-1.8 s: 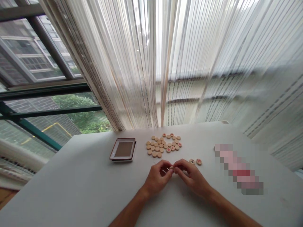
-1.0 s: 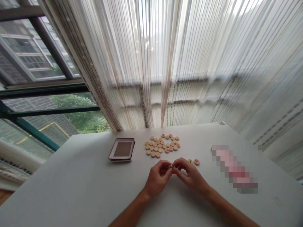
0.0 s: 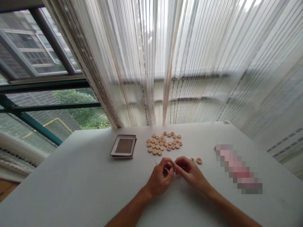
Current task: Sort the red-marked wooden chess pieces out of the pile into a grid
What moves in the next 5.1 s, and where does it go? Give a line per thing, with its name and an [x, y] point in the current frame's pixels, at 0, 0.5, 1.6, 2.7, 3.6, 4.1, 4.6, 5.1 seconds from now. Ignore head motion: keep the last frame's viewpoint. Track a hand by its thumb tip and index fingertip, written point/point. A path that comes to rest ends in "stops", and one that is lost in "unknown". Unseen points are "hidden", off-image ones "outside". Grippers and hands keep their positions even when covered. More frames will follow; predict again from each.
round wooden chess piece with dark character: [173, 166] [173, 166] [173, 165] [182, 157] [177, 160] [175, 165] [173, 166] [173, 167]
left hand: [175, 169]/[175, 166] [174, 166]/[173, 164] [177, 169]/[175, 164] [171, 148]/[168, 134] [162, 143]/[160, 135] [173, 165]/[173, 165] [174, 169]/[174, 165] [172, 165]/[173, 166]
right hand: [175, 166]/[175, 165] [174, 168]/[174, 165] [176, 166]/[176, 166] [184, 157]/[181, 156] [178, 162]/[177, 158] [174, 168]/[175, 164] [176, 166]/[175, 166] [174, 169]/[174, 166]

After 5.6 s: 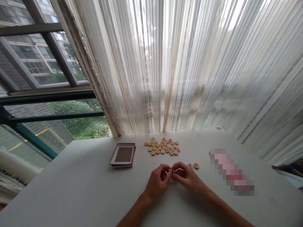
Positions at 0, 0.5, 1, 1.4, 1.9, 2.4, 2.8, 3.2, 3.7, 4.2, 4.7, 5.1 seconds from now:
round wooden chess piece with dark character: [172, 172] [191, 157] [192, 157] [193, 154] [188, 160] stops
round wooden chess piece with red character: [170, 140] [170, 140] [170, 140] [170, 140] [170, 140] [170, 140] [170, 140] [170, 140] [170, 140] [170, 140] [170, 138] [178, 135]
left hand: [173, 172]/[173, 171] [172, 173]/[173, 173] [171, 173]/[172, 174] [172, 174]/[173, 175] [172, 174]/[173, 174] [172, 174]/[173, 174] [172, 174]/[173, 175] [172, 175]/[173, 175] [172, 174]/[173, 175] [170, 170]/[171, 172] [167, 168]/[169, 171] [167, 168]/[169, 171]
right hand: [173, 175]/[173, 172] [192, 160]/[189, 155] [195, 156]/[191, 154] [193, 155]/[191, 152] [187, 157]/[186, 157] [186, 158]/[186, 159] [188, 157]/[186, 158] [188, 158]/[187, 158] [190, 154]/[188, 156] [181, 150]/[177, 147] [168, 137]/[168, 136] [175, 135]/[175, 133]

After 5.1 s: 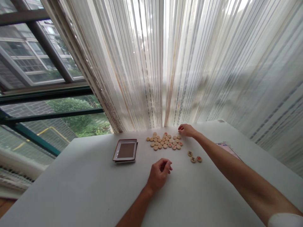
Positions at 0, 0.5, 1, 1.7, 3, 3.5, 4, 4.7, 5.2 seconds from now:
round wooden chess piece with red character: [180, 129] [172, 162] stops
left hand: [170, 162]/[172, 165] [171, 162]/[171, 162] [172, 163]/[173, 162] [174, 165]/[172, 161] [176, 167]/[176, 163] [175, 166]/[174, 161] [172, 162]/[172, 163] [177, 168]/[177, 164] [174, 165]/[172, 163]
right hand: [177, 129]/[177, 127] [174, 167]/[172, 162] [175, 166]/[174, 164] [175, 166]/[174, 162] [175, 165]/[176, 163] [176, 166]/[176, 162] [175, 169]/[174, 164] [176, 163]/[176, 166] [175, 168]/[173, 164]

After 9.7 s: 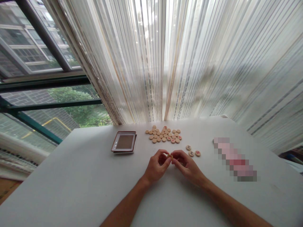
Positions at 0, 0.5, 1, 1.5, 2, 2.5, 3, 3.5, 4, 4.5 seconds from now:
round wooden chess piece with red character: [170, 156] [170, 159] [171, 157] [171, 159] [171, 158] [171, 161] [172, 158] [196, 157] [195, 162] [194, 162]
right hand: [173, 160]/[171, 157] [173, 161]/[171, 158] [173, 160]/[171, 155] [172, 160]/[172, 159] [174, 159]/[172, 157] [172, 162]/[172, 158] [173, 161]/[172, 158] [196, 157]/[197, 157] [194, 161]/[201, 162] [193, 160]/[203, 160]

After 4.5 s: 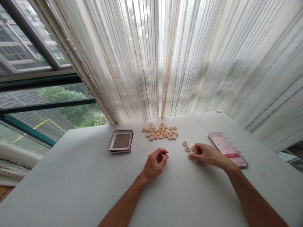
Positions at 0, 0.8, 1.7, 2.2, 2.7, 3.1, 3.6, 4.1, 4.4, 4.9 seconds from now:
left hand: [168, 156]/[168, 153] [168, 156]/[168, 155] [168, 156]/[168, 155] [168, 156]/[168, 155] [168, 156]/[169, 155] [168, 156]/[168, 155] [167, 155]/[168, 155] [164, 125]/[164, 123] [163, 124]/[162, 123] [162, 128]/[160, 126]
right hand: [190, 154]/[199, 154] [190, 155]/[199, 156] [193, 148]/[200, 150] [191, 150]/[200, 153] [193, 146]/[184, 143] [194, 145]/[185, 140] [194, 145]/[186, 139] [191, 140]/[186, 138] stops

